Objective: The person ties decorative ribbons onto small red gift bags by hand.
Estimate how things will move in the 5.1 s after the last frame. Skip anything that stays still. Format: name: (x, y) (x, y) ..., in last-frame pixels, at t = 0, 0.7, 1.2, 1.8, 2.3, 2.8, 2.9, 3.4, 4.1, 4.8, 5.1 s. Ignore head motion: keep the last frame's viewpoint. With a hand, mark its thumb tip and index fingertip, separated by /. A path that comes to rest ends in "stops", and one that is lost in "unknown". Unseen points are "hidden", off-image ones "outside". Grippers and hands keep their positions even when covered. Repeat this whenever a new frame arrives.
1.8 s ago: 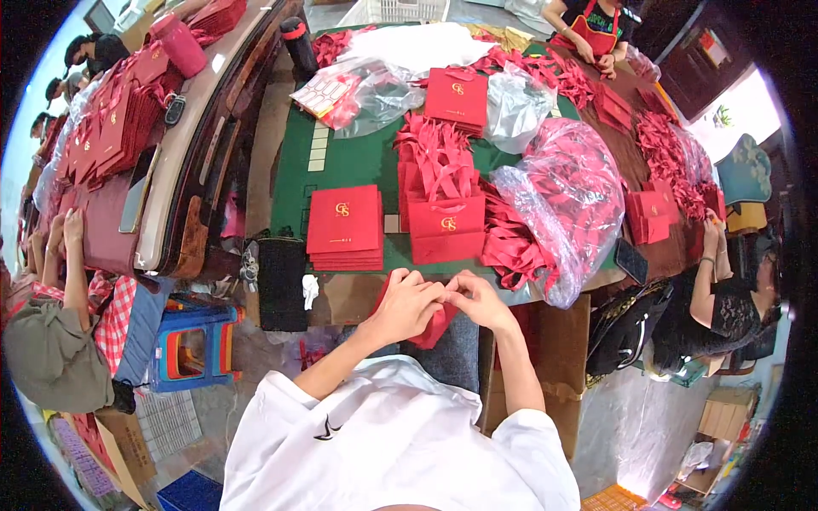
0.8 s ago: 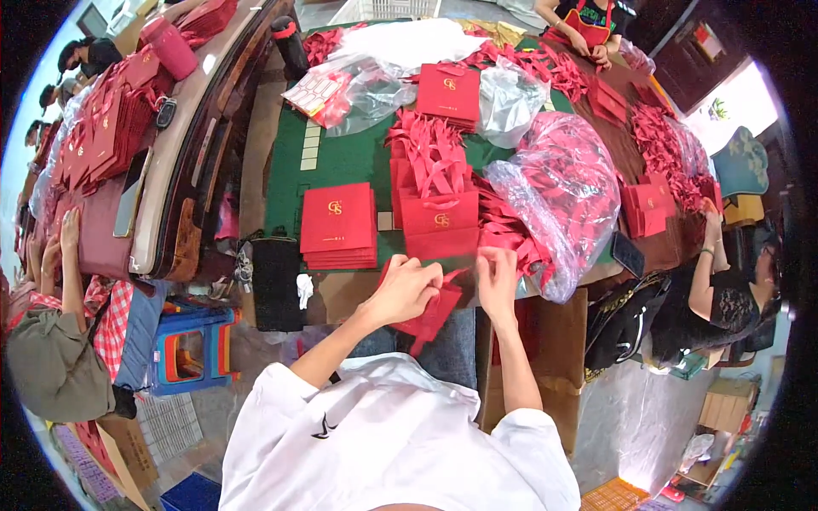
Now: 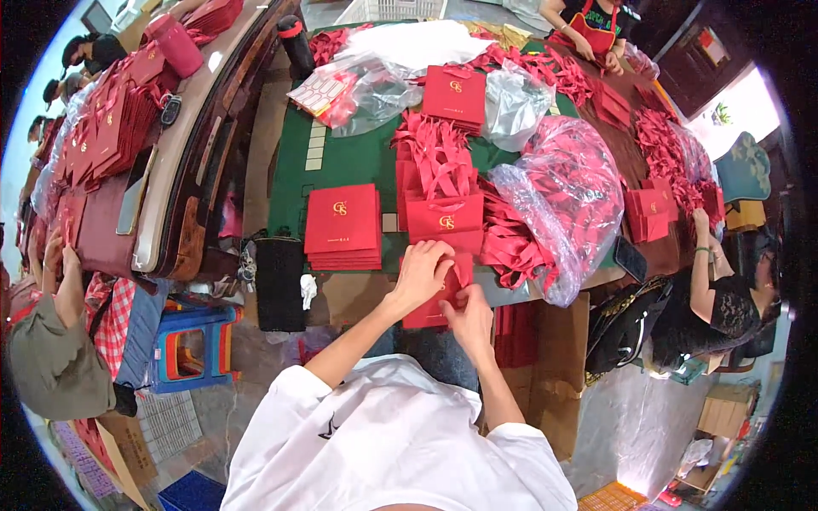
red ribbon: (454, 275) (454, 296) (449, 296) (470, 276) stops
left hand: (449, 263)/(449, 255) (442, 318)/(441, 309) (420, 305)/(428, 299) (420, 281)/(419, 263) (424, 285)/(420, 273) (424, 284)/(424, 279) (424, 284)/(425, 279) (424, 286)/(427, 283) (427, 295)/(429, 286) stops
right hand: (444, 301)/(460, 297) (473, 262)/(479, 278) (444, 300)/(454, 285) (441, 297)/(444, 291) stops

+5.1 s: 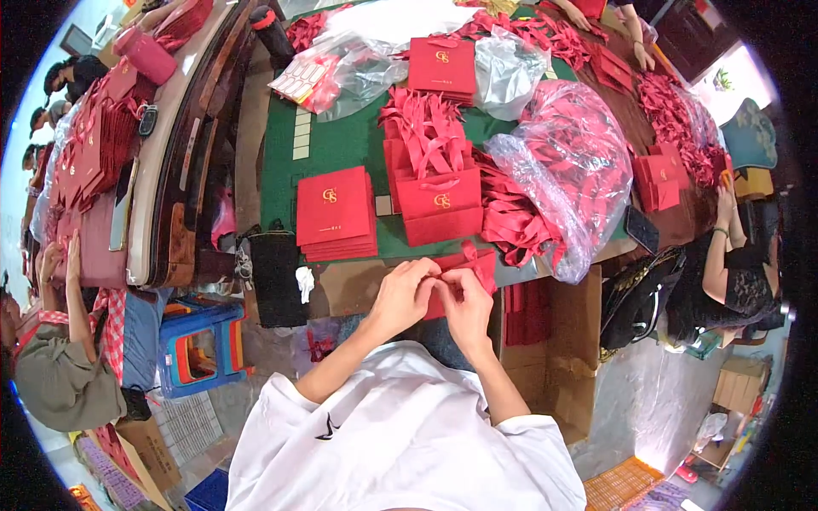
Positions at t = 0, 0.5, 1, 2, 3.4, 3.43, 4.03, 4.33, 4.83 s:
red gift bag with gold logo: (449, 284) (448, 297) (449, 310) (439, 318) (454, 300) (454, 300) (452, 330) (448, 335) (429, 307)
red ribbon: (469, 258) (445, 282) (446, 267) (449, 292) (457, 276) (457, 276) (462, 283) (472, 268) (444, 260)
left hand: (432, 278)/(434, 271) (444, 294)/(440, 285) (448, 291)/(437, 279) (444, 272)/(437, 270) (447, 306)/(435, 255) (446, 310)/(434, 255) (448, 333)/(444, 297) (444, 338)/(444, 301) (427, 309)/(417, 277)
right hand: (442, 282)/(449, 277) (449, 278)/(449, 277) (450, 247)/(449, 248) (466, 269)/(479, 268) (475, 255)/(472, 255) (476, 254)/(473, 255) (477, 255)/(477, 259) (482, 236)/(483, 238) (437, 271)/(457, 248)

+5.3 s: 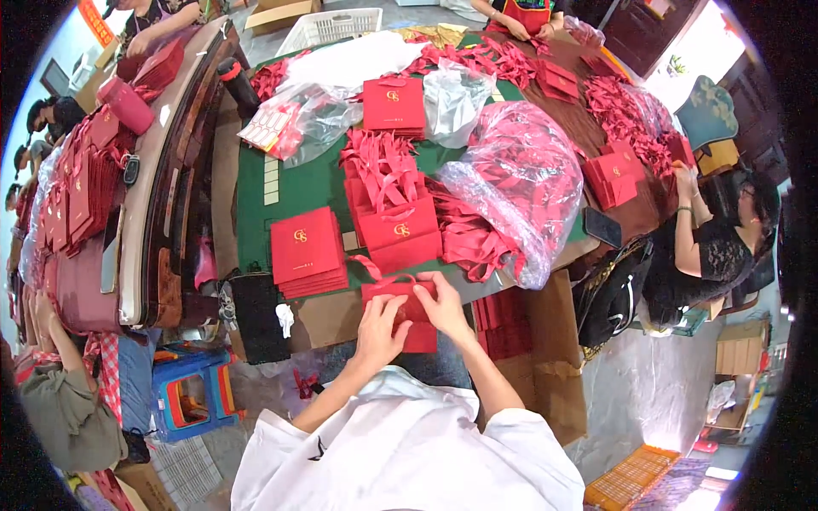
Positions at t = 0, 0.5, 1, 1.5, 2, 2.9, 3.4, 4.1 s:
red ribbon: hidden (480, 268) (423, 291) (422, 293) (431, 315) (416, 308) (413, 304) (426, 299)
left hand: (409, 325)/(404, 299) (410, 318)/(411, 301) (409, 286)/(421, 289) (413, 294)/(419, 301) (407, 297)/(406, 286) (400, 307)/(411, 290) (405, 302)/(410, 289) (425, 308)/(417, 300)
right hand: (419, 287)/(421, 278) (469, 283)/(473, 281) (413, 331)/(414, 326) (431, 300)/(431, 295) (437, 300)/(439, 298) (424, 301)/(430, 305) (417, 301)/(426, 301) (429, 294)/(432, 289)

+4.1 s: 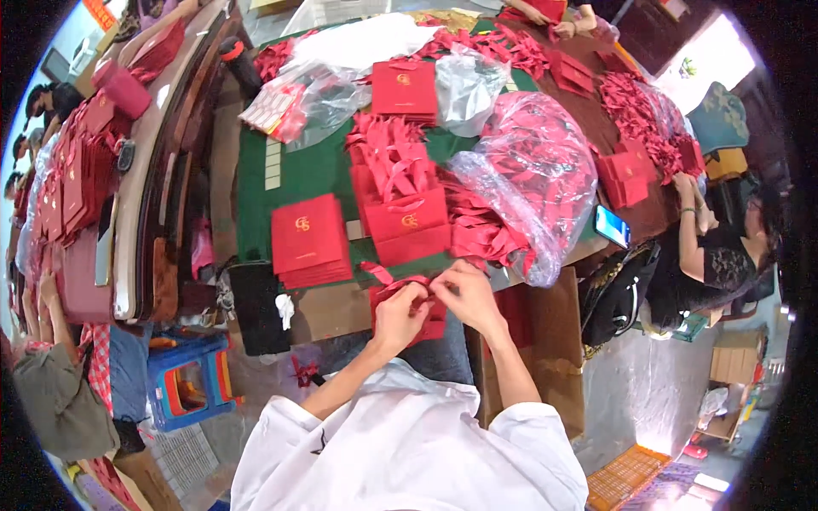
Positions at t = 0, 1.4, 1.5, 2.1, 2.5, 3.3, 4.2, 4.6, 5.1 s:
red ribbon: (432, 294) (435, 272) (434, 272) (426, 276) (427, 278) (428, 281) (430, 283) stops
left hand: (430, 302)/(423, 295) (411, 282)/(416, 273) (407, 281)/(413, 274) (405, 293)/(412, 284) (387, 295)/(388, 277) (397, 305)/(395, 293) (398, 296)/(397, 292) (399, 296)/(399, 293) (401, 302)/(401, 296)
right hand: (436, 289)/(439, 284) (448, 254)/(451, 252) (450, 254)/(453, 251) (414, 301)/(414, 295) (415, 296)/(419, 290) (411, 303)/(416, 301) stops

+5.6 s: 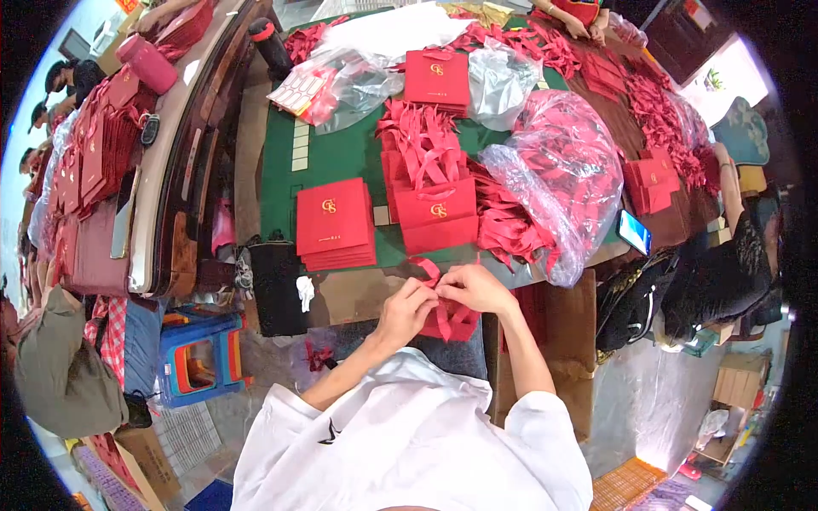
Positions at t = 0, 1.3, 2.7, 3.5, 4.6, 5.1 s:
red gift bag with gold logo: (444, 316) (433, 320) (441, 314) (444, 210) (440, 237) (437, 211)
red ribbon: (447, 310) (441, 296) (459, 276) (467, 137) hidden hidden
left hand: (435, 301)/(432, 296) (440, 281)/(427, 271) (433, 321)/(423, 285) (432, 224)/(412, 187) (372, 261)/(345, 222) (338, 217)/(307, 199)
right hand: (441, 290)/(440, 286) (453, 273)/(466, 272) (468, 252)/(468, 256) (490, 253)/(489, 246) (464, 270)/(478, 252) (417, 236)/(424, 205)

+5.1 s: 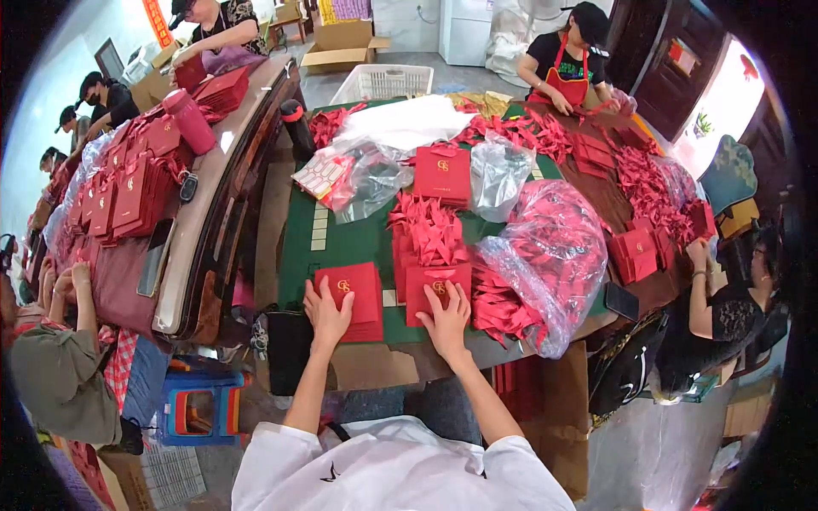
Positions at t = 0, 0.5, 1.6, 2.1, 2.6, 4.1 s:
red gift bag with gold logo: (438, 295) (434, 277) stops
red gift bag with gold logo: (346, 294) (347, 296) (421, 361) (427, 360) (429, 365) (435, 362)
red ribbon: hidden hidden (494, 342) (471, 349) (487, 348) (491, 354)
left hand: (350, 295)/(323, 276) (348, 298)/(321, 273) (396, 348)/(388, 331) (419, 356)/(412, 328) (435, 355)/(435, 336) (432, 359)/(439, 351)
right hand: (420, 317)/(427, 289) (417, 297)/(423, 270) (496, 348)/(502, 346) (453, 375)/(454, 363) (455, 361)/(458, 352) (446, 353)/(447, 353)

